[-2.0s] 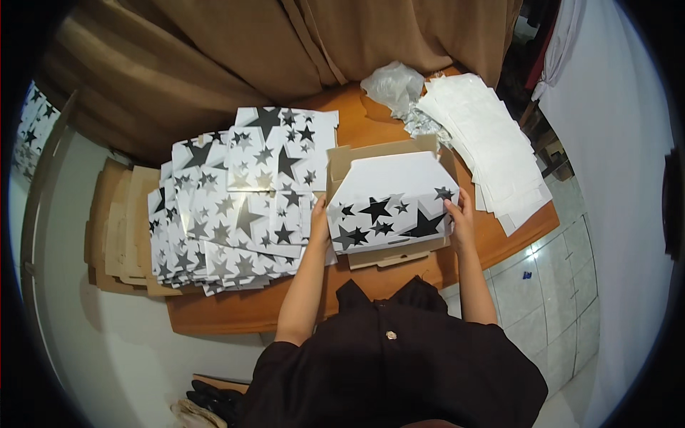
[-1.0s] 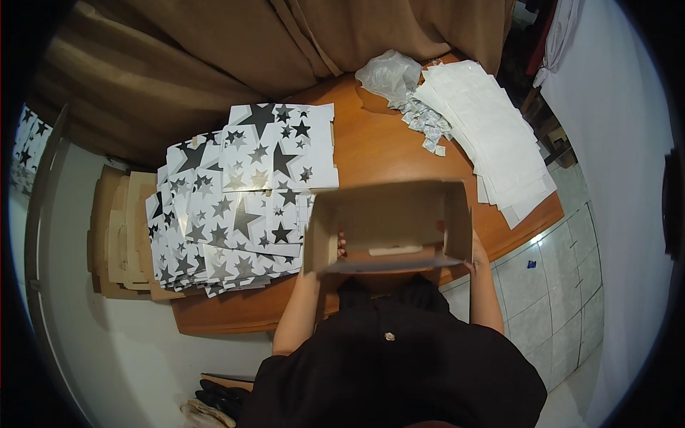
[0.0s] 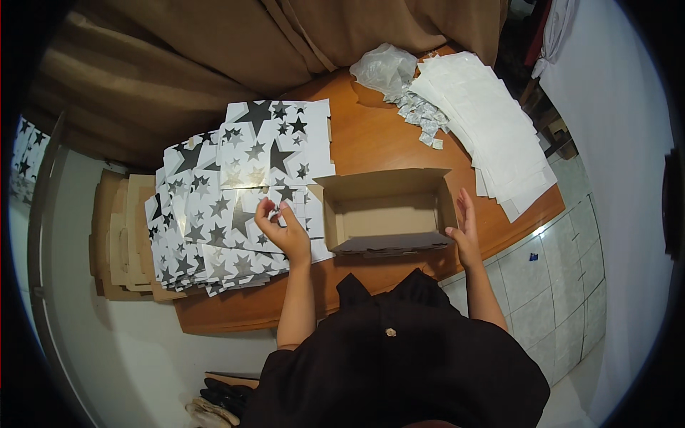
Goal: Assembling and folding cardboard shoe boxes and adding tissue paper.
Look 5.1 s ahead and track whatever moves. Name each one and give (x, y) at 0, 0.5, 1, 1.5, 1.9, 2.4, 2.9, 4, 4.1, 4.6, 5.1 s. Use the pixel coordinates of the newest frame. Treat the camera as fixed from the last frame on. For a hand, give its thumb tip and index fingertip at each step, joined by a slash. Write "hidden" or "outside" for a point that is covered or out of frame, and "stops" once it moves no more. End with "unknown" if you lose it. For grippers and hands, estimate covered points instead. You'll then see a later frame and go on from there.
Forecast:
star-patterned shoe box: (387, 214) (392, 220) (386, 220) (380, 220) (381, 219) (381, 227) (383, 223) (383, 225) (386, 224) (388, 216) (359, 180)
left hand: (287, 204)/(276, 198) (377, 215)/(376, 190) (363, 243)/(363, 232) (357, 241)/(358, 226) (291, 223)/(287, 206) (333, 234)/(306, 204) (341, 226)/(316, 202) (311, 222)/(310, 217) (300, 223)/(313, 221) (266, 235)/(284, 226) (278, 223)/(274, 210)
right hand: (448, 229)/(464, 189) (470, 220)/(474, 194) (472, 220)/(477, 197) (433, 222)/(436, 189) (436, 223)/(441, 174) (420, 254)/(435, 195) (426, 232)/(439, 199) (418, 228)/(425, 203) (393, 241)/(393, 218) (332, 250)/(320, 238) (433, 198)/(455, 166)

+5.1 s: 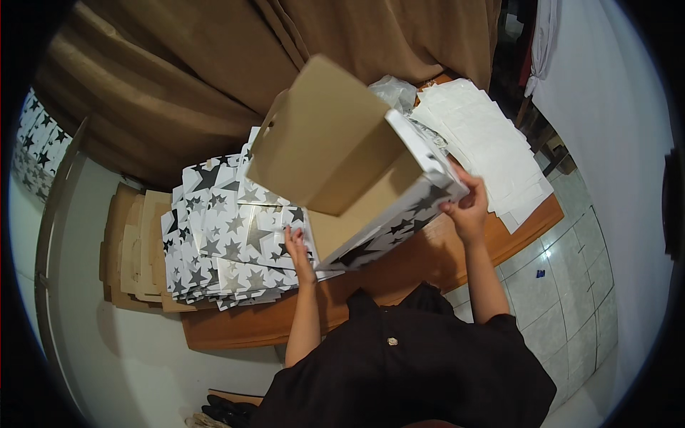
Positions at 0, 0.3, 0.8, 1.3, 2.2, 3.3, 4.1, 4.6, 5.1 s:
star-patterned shoe box: (366, 193) (385, 219) (394, 227) (389, 222) (391, 219) (397, 214) stops
white tissue paper sheet: (485, 142) (485, 142) (485, 142) (485, 142) (485, 142) (487, 140) (543, 158) (449, 135) (408, 199)
left hand: (291, 240)/(288, 229) (320, 245)/(321, 231) (349, 250)/(333, 229) (346, 261)/(332, 239) (368, 269)/(364, 259) (423, 218)/(420, 201) (498, 156)/(499, 145) (368, 114)/(361, 114) (352, 145)/(345, 147)
right hand: (432, 207)/(450, 178) (439, 245)/(448, 233) (445, 201)/(445, 184) (443, 229)/(448, 198) (449, 231)/(443, 222) (496, 207)/(497, 200) (544, 195)/(575, 174) (491, 209)/(489, 212) (456, 232)/(458, 233)

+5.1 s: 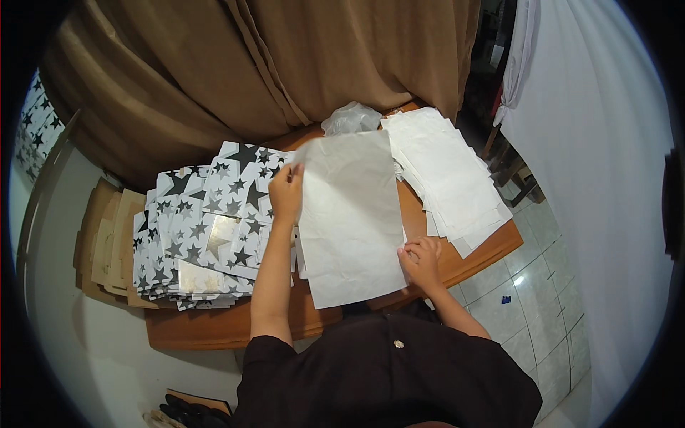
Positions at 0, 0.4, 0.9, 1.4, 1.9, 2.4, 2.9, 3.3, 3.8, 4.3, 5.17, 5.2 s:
white tissue paper sheet: (351, 219) (362, 230) (358, 235) (357, 237) (353, 242) (357, 246) (359, 246) (347, 249) (349, 246) (349, 246) hidden hidden
small silica gel packet: hidden hidden hidden hidden hidden hidden (422, 195) (343, 248) (343, 248) (343, 248) hidden hidden
left hand: (303, 166)/(298, 167) (315, 193)/(309, 184) (367, 255)/(376, 237) (364, 259)/(370, 244) (342, 271)/(344, 262) (336, 251)/(333, 245) (343, 250)/(347, 243) (325, 243)/(326, 234) (351, 280)/(346, 266) (353, 280)/(355, 276) (330, 267)/(326, 253) (330, 267)/(327, 253)
right hand: (400, 254)/(403, 255) (407, 264)/(412, 269) (407, 262)/(412, 266) (402, 251)/(401, 241) (404, 203)/(403, 195) (405, 210)/(404, 207) (423, 199)/(421, 195) (377, 238)/(373, 234) (400, 184)/(405, 178) (393, 205)/(402, 188) (381, 265)/(392, 246) (382, 265)/(392, 246)

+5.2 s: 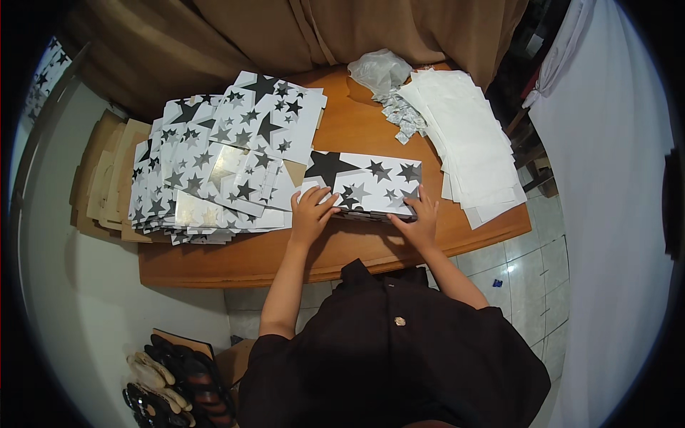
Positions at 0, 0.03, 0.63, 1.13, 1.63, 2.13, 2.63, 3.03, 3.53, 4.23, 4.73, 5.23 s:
star-patterned shoe box: (362, 186) (362, 186) (373, 190) (373, 188) (371, 189) (372, 185) (372, 185) (375, 184) (293, 155) (153, 66) hidden hidden
left hand: (338, 212)/(336, 196) (338, 212)/(337, 197) (353, 221)/(350, 207) (362, 221)/(353, 207) (365, 220)/(354, 208) (363, 219)/(355, 208) (368, 222)/(354, 202) (361, 207)/(355, 195) (288, 205)/(266, 193) (84, 205)/(68, 190) unknown
right hand: (391, 219)/(405, 201) (391, 219)/(405, 201) (401, 221)/(405, 198) (382, 228)/(380, 218) (383, 224)/(380, 216) (384, 215)/(385, 206) (423, 182)/(421, 176) (429, 184)/(433, 163) (367, 180)/(389, 111) (203, 36)/outside unknown

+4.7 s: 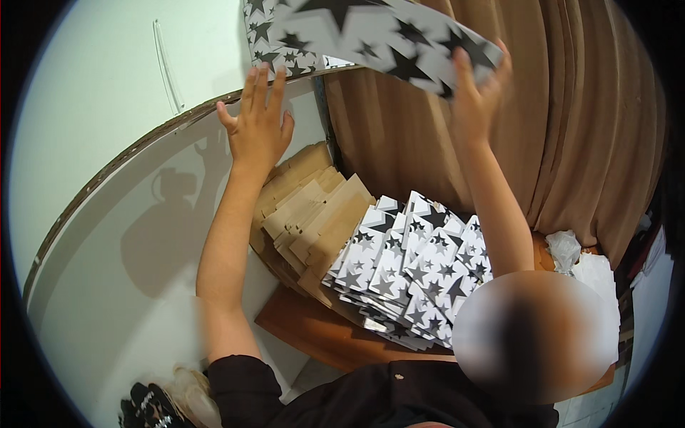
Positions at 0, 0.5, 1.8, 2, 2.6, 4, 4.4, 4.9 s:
star-patterned shoe box: (385, 37) (295, 51) (309, 57) stops
star-patterned shoe box: (455, 267) (455, 267) (455, 267) (455, 267) (465, 278) (525, 270) (536, 309) (534, 335)
left hand: (284, 114)/(291, 74) (279, 114)/(287, 78) (406, 283)/(414, 262) (446, 322)/(454, 306) (460, 338)/(468, 311) (488, 253)/(485, 251) (488, 287)/(492, 289) (492, 302)/(498, 301)
right hand: (462, 54)/(495, 44) (329, 34)/(349, 15) (469, 282)/(476, 273) (477, 326)/(484, 316) (466, 361)/(477, 342) (580, 315)/(588, 308) (590, 328)/(583, 320) (574, 354)/(569, 349)

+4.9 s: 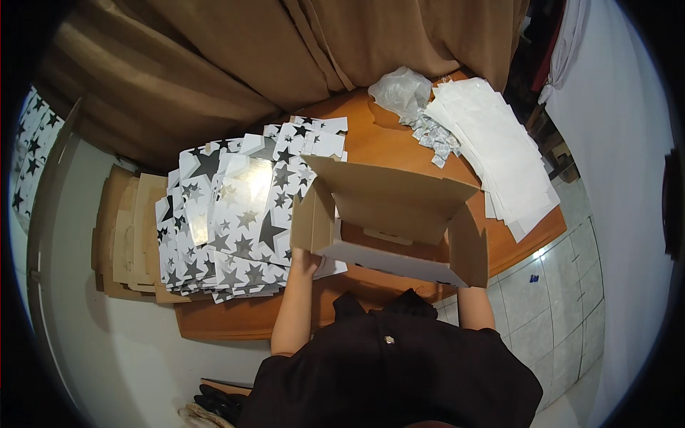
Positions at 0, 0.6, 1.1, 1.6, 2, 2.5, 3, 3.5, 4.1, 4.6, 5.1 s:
left hand: (298, 219)/(315, 207) (322, 219)/(336, 212) (343, 216)/(339, 210) (320, 179)/(312, 165) (393, 229)/(399, 194) (391, 262)/(395, 231) (313, 203)/(299, 187) (362, 223)/(339, 194) (363, 230)/(339, 203) (359, 225)/(338, 204) (303, 239)/(302, 231)
right hand: (470, 227)/(461, 218) (469, 211)/(467, 213) (457, 207)/(461, 203) (486, 207)/(487, 194) (472, 234)/(480, 201) (440, 231)/(450, 204) (430, 240)/(456, 200) (428, 260)/(450, 212) (430, 245)/(455, 212) (431, 243)/(452, 212) (368, 255)/(357, 225)

